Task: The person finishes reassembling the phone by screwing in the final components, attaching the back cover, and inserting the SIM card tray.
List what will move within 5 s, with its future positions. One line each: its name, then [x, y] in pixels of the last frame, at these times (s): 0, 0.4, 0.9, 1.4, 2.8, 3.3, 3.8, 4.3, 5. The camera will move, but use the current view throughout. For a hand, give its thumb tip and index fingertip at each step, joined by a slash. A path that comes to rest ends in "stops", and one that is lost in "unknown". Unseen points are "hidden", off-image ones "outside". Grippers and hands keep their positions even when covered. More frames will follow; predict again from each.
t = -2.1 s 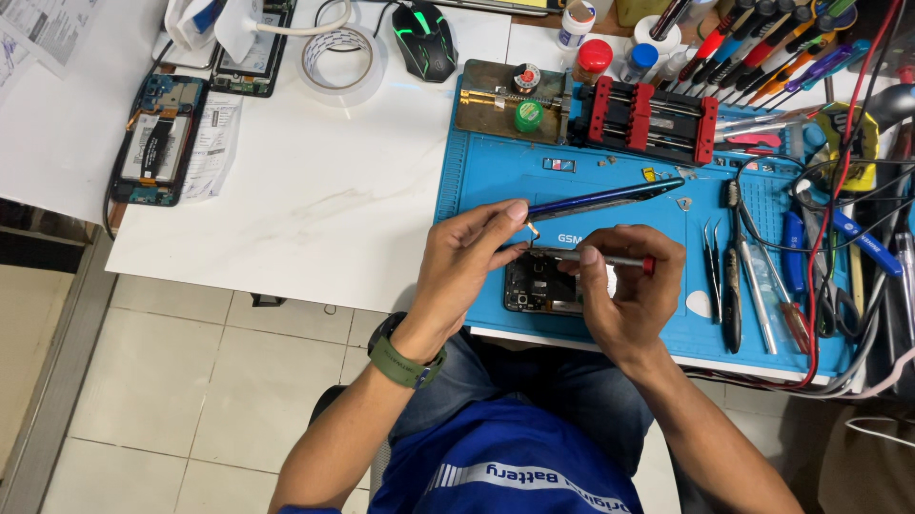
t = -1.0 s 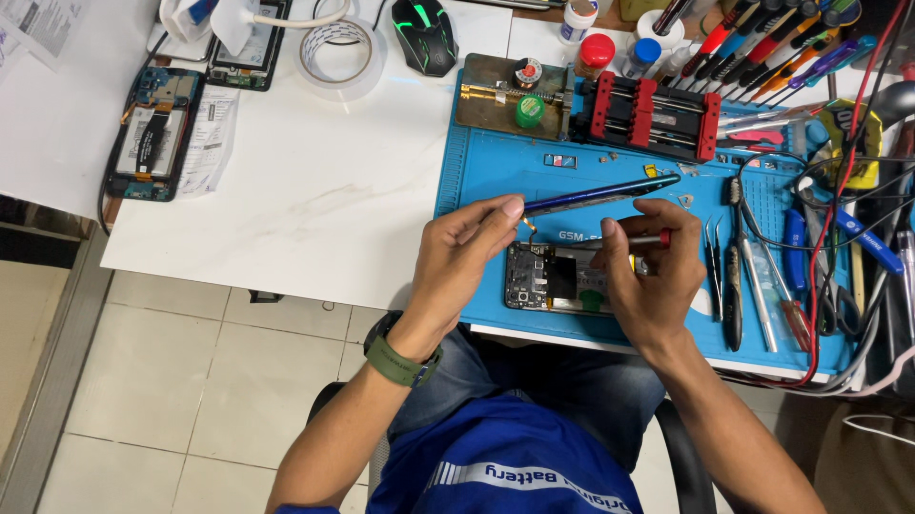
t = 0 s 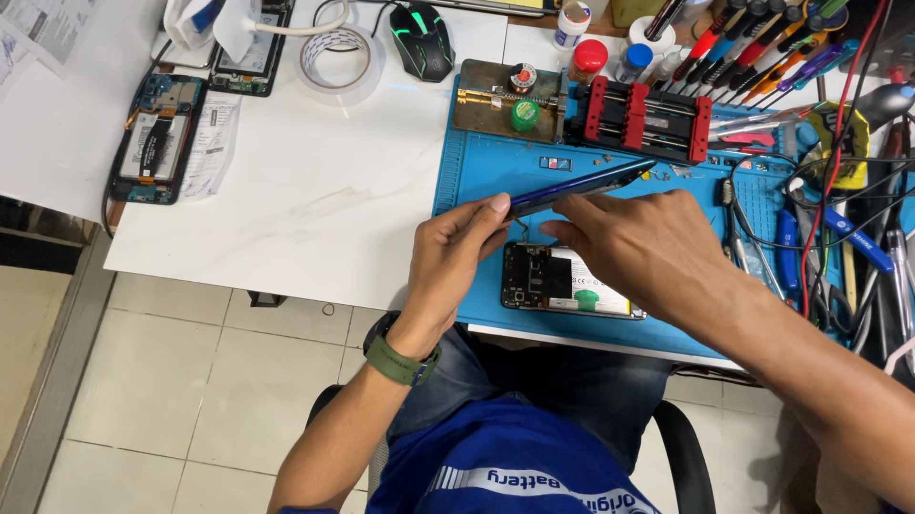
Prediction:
blue phone back cover: [572, 187] [569, 183] [572, 184] [573, 186] [571, 282] [582, 271] [584, 300] [591, 322] [590, 280]
black smartphone: [569, 283] [569, 283] [569, 283] [569, 283] [572, 285] [578, 275] [583, 304] [589, 326] [592, 286]
left hand: [500, 203]/[516, 199] [496, 200]/[514, 201] [501, 200]/[517, 197] [502, 204]/[514, 199] [526, 309]/[557, 246] [587, 315]/[517, 216] [588, 333]/[549, 238] [600, 352]/[551, 235] [522, 269]/[535, 253]
right hand: [554, 223]/[592, 230] [558, 239]/[549, 202] [556, 234]/[559, 209] [580, 257]/[573, 234] [594, 325]/[577, 251] [601, 318]/[588, 246] [598, 350]/[586, 277] [604, 401]/[572, 320] [623, 313]/[625, 287]

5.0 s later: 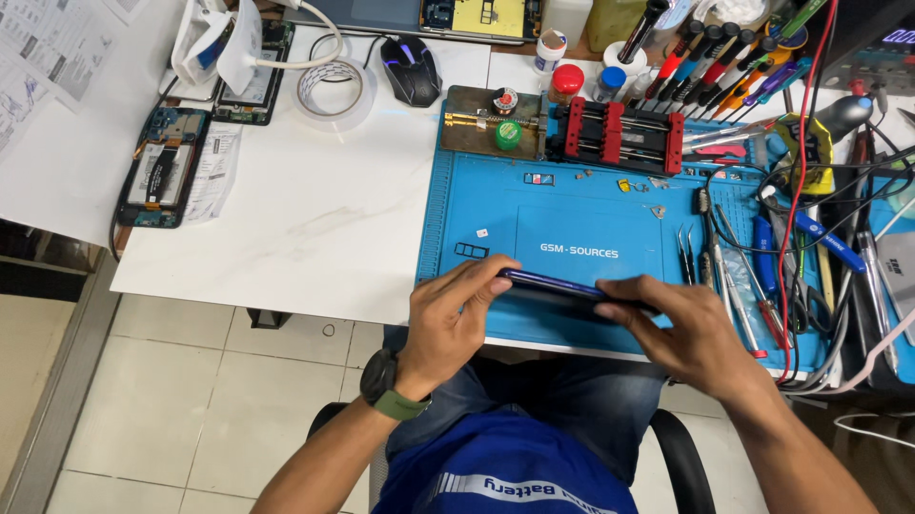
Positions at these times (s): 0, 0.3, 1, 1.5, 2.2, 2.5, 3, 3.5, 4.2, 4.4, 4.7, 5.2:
blue phone back cover: [569, 288] [561, 276] [536, 276] [562, 277] [597, 280] [615, 258] [615, 278] [607, 267] [574, 275] [563, 278] [550, 280] [580, 281]
black smartphone: [569, 293] [561, 280] [535, 280] [562, 281] [598, 284] [616, 263] [616, 282] [608, 272] [575, 279] [563, 282] [550, 283] [581, 283]
left hand: [503, 279]/[515, 264] [520, 273]/[535, 261] [517, 276]/[539, 266] [524, 281]/[530, 272] [582, 302]/[562, 279] [553, 282]/[598, 253] [626, 294]/[613, 269] [631, 311]/[638, 281] [549, 291]/[562, 263] [537, 289]/[551, 273] [534, 290]/[548, 272] [560, 294]/[574, 270]
right hand: [603, 319]/[604, 295] [596, 290]/[579, 279] [539, 280]/[541, 284] [589, 298]/[588, 279] [631, 300]/[623, 275] [670, 282]/[662, 269] [639, 301]/[636, 264] [649, 323]/[653, 301] [601, 285]/[589, 264] [589, 284]/[580, 271] [581, 281]/[573, 282] [613, 286]/[609, 284]

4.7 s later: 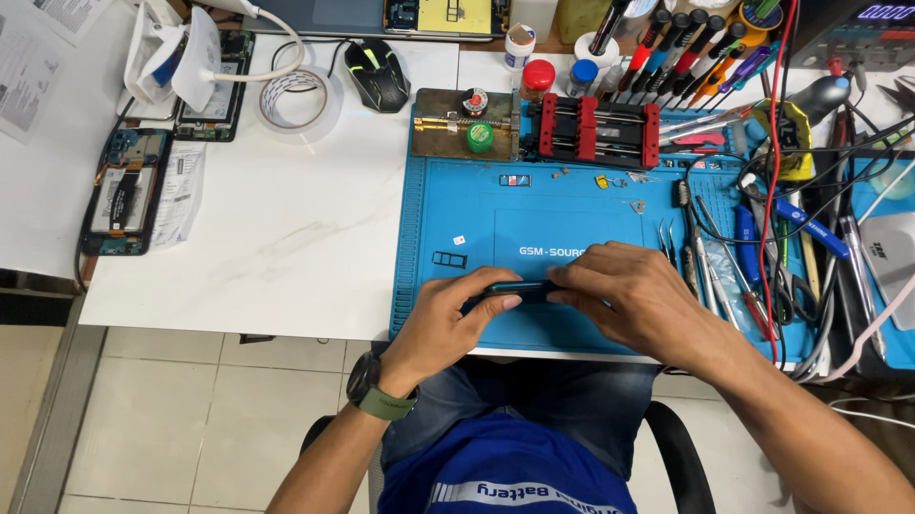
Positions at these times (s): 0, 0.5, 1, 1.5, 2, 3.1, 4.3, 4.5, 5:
blue phone back cover: [526, 287] [557, 287] [584, 292] [602, 289] [603, 292] [546, 276] [537, 280] stops
black smartphone: [526, 291] [557, 290] [584, 295] [602, 292] [603, 295] [509, 281] [517, 288] stops
left hand: [511, 299]/[524, 280] [536, 302]/[548, 276] [559, 305]/[573, 284] [588, 301]/[588, 276] [596, 306]/[602, 281] [549, 287]/[546, 247] [536, 295]/[537, 273] [534, 298]/[540, 276] [516, 287]/[538, 257]
right hand: [559, 286]/[550, 288] [591, 289]/[586, 288] [614, 314]/[609, 283] [629, 316]/[620, 273] [635, 325]/[629, 281] [565, 342]/[567, 322] [542, 305]/[561, 302] [540, 307]/[554, 296] [530, 294]/[544, 283]

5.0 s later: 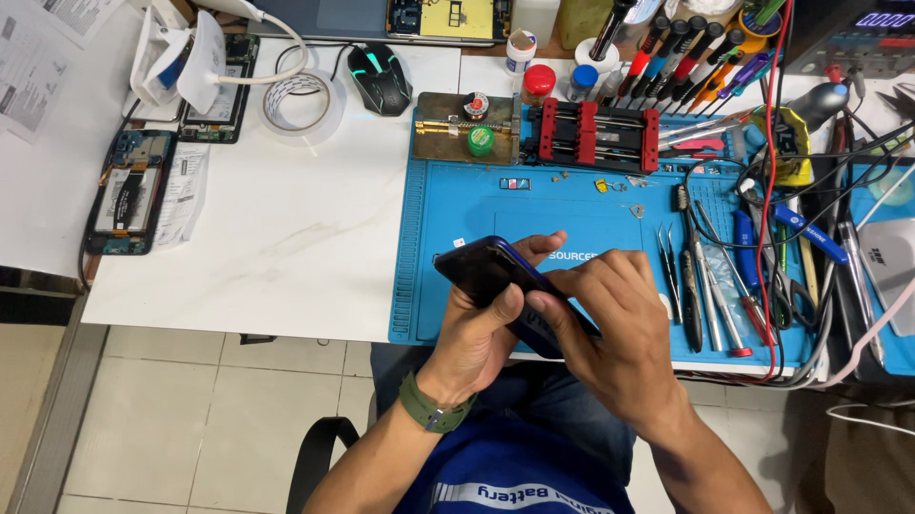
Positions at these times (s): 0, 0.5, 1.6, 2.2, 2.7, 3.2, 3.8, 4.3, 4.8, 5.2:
blue phone back cover: [538, 278] [521, 268] hidden hidden hidden hidden hidden hidden hidden hidden
black smartphone: [516, 293] [498, 279] [493, 266] [521, 269] [489, 277] [313, 336] [344, 328] [354, 327] [367, 322] [422, 298]
black SIM card tray: [447, 261] [447, 261] [447, 261] [447, 261] [447, 261] [447, 261] [447, 261] [447, 261] [530, 255] [532, 254]
small white SIM card: [459, 243] [459, 243] [459, 243] [459, 243] [459, 243] [459, 243] [458, 243] [492, 254] [525, 264] hidden
left hand: [518, 289]/[539, 259] [482, 258]/[496, 238] [487, 238]/[520, 187] [497, 211]/[546, 220] [476, 238]/[552, 244] [289, 352]/[326, 256] [322, 330]/[359, 262] [334, 332]/[368, 253] [357, 327]/[383, 252] [417, 290]/[449, 243]
right hand: [532, 296]/[546, 285] [537, 312]/[550, 284] [572, 311]/[561, 323] [566, 333]/[565, 314] [507, 356]/[507, 334] [483, 250]/[470, 235] [467, 244]/[456, 245] [470, 266]/[459, 242] [538, 256]/[527, 256] [528, 263]/[512, 254]

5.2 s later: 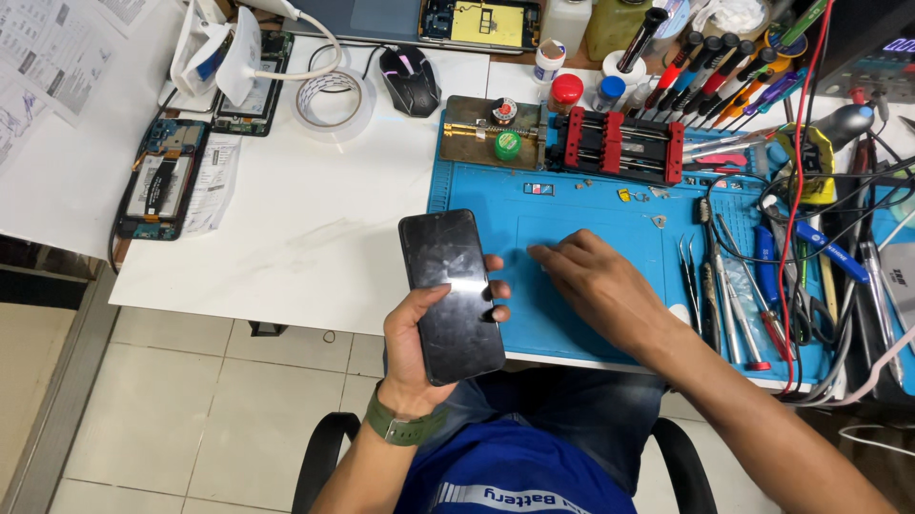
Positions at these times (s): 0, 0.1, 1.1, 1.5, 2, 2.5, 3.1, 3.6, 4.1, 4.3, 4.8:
black smartphone: [450, 296] [455, 292] [475, 281] stops
black SIM card tray: [557, 258] [557, 257] [562, 252] [577, 259] [578, 257] [578, 255] [577, 255] stops
left hand: [447, 287]/[478, 243] [449, 284]/[486, 248] [511, 276]/[497, 258] [515, 274]/[496, 253] [522, 281]/[498, 258] stops
right hand: [551, 267]/[536, 258] [552, 266]/[531, 255] [590, 277]/[559, 268] [577, 288]/[561, 265] [580, 275]/[566, 263] [578, 270]/[568, 261] [576, 273]/[566, 262] [575, 277]/[562, 268] [568, 292]/[558, 275] stops

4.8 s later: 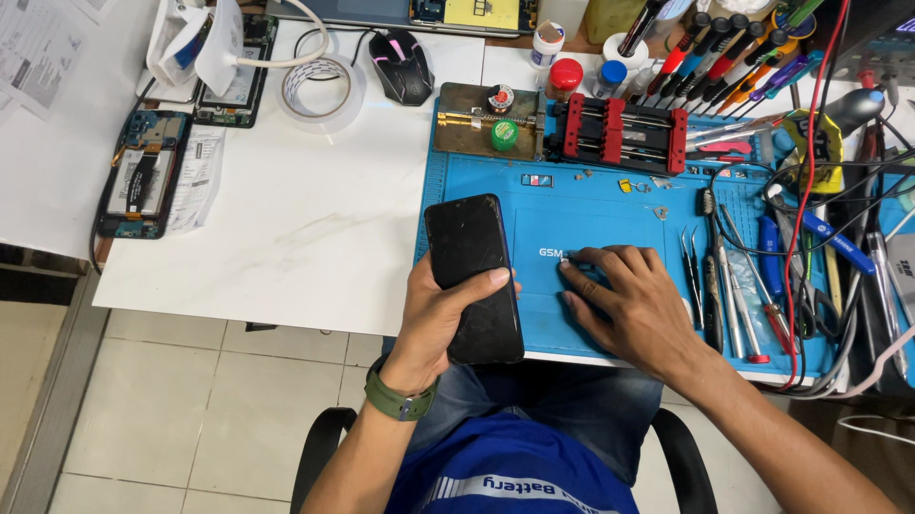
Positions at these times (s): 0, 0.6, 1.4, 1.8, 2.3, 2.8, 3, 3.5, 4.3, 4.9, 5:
black smartphone: [473, 278] [474, 277] [509, 274] [507, 285] [496, 270] stops
black SIM card tray: [576, 260] [576, 261] [577, 261] [577, 260] [582, 257] [588, 254] [604, 251] [596, 245] [595, 315] [585, 323] [578, 323]
small white SIM card: hidden [565, 261] [565, 261] [565, 261] [567, 258] [588, 256] [598, 255] [587, 254] [581, 281] [576, 306] [575, 310]
left hand: [521, 279]/[495, 248] [523, 279]/[496, 248] [536, 267]/[482, 215] [528, 285]/[467, 234] [566, 257]/[563, 252] [584, 259]/[580, 259] [593, 253]/[592, 238] [588, 251]/[589, 251] [605, 291]/[597, 253] [586, 281]/[572, 241] [573, 260]/[564, 235]
right hand: [567, 291]/[559, 268] [570, 288]/[559, 273] [566, 292]/[560, 273] [575, 281]/[563, 270] [592, 267]/[587, 251] [591, 262]/[588, 252] [614, 247]/[628, 225] [587, 268]/[603, 228] [604, 314]/[600, 327] [600, 328]/[587, 331] [593, 335]/[578, 346]

